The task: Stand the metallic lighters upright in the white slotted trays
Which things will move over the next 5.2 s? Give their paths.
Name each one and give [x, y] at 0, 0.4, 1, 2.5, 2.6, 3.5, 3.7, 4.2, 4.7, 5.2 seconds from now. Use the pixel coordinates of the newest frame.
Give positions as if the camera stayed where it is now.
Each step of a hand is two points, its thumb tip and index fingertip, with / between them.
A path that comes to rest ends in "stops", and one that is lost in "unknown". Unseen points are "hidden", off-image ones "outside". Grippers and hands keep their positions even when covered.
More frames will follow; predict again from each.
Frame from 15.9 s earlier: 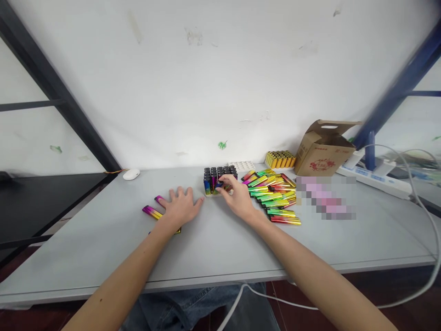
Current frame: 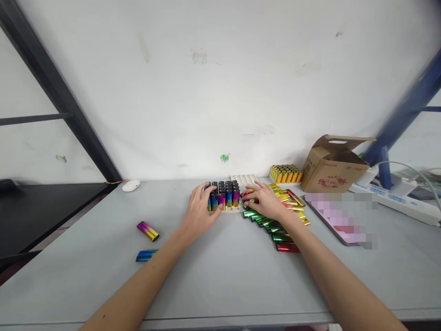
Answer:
purple and gold metallic lighter: hidden [249, 200] [262, 188] [255, 198] [256, 197] [255, 192] [251, 193] [236, 203] [235, 199] [230, 201]
right hand: [247, 202]/[244, 202] [247, 201]/[243, 201] [265, 173]/[255, 181] [253, 190]/[255, 199] [253, 189]/[254, 200] [251, 187]/[247, 187] [248, 188]/[242, 185] [234, 205]/[231, 200] [236, 204]/[233, 192] [235, 203]/[230, 191]

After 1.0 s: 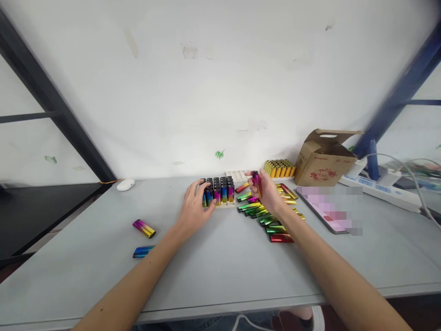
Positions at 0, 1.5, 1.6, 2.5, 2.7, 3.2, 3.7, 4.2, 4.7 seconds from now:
purple and gold metallic lighter: [256, 182] [249, 192] [249, 192] [249, 187] [244, 188] [231, 198] [230, 194] [225, 196] [225, 196]
right hand: [258, 168]/[249, 176] [247, 185]/[248, 194] [247, 184]/[248, 194] [244, 182]/[241, 182] [242, 183]/[236, 180] [228, 200]/[225, 196] [230, 199]/[228, 187] [230, 198]/[224, 187] [265, 189]/[258, 186]

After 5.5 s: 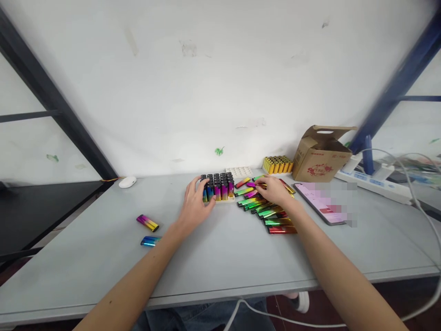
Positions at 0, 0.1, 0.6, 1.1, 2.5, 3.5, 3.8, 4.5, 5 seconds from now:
purple and gold metallic lighter: [254, 185] [251, 187] [251, 182] hidden [251, 185] [248, 187] [249, 188] [233, 188] [231, 190]

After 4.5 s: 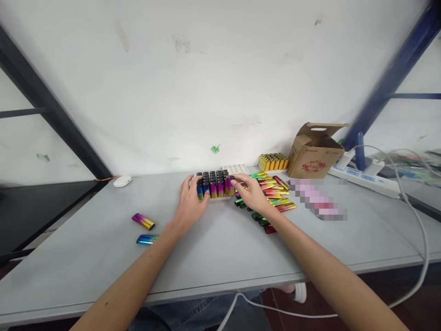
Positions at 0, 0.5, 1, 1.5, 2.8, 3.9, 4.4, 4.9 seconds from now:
white tray filled with metallic lighters: [214, 185] [214, 185] [214, 185] [214, 185] [208, 171] stops
empty white slotted tray: [236, 169] [236, 169] [236, 169] [236, 169] [236, 169] [213, 185] [216, 190] [214, 195]
purple and gold metallic lighter: [220, 188] [220, 188] [220, 188] [221, 189] [214, 172] stops
purple and gold metallic lighter: [229, 185] [228, 187] [227, 187] [228, 187] [219, 171] stops
left hand: [206, 191]/[202, 178] [207, 192]/[201, 177] [207, 194]/[201, 176] [208, 195]/[198, 174] [203, 182]/[196, 179] [200, 181]/[198, 186] [219, 198]/[211, 186] [210, 206]/[211, 188]
right hand: [232, 181]/[226, 178] [232, 185]/[228, 180] [233, 185]/[228, 182] [231, 193]/[228, 174] [223, 177]/[223, 174] [216, 197]/[214, 194] [244, 179]/[241, 179] [240, 195]/[239, 187]

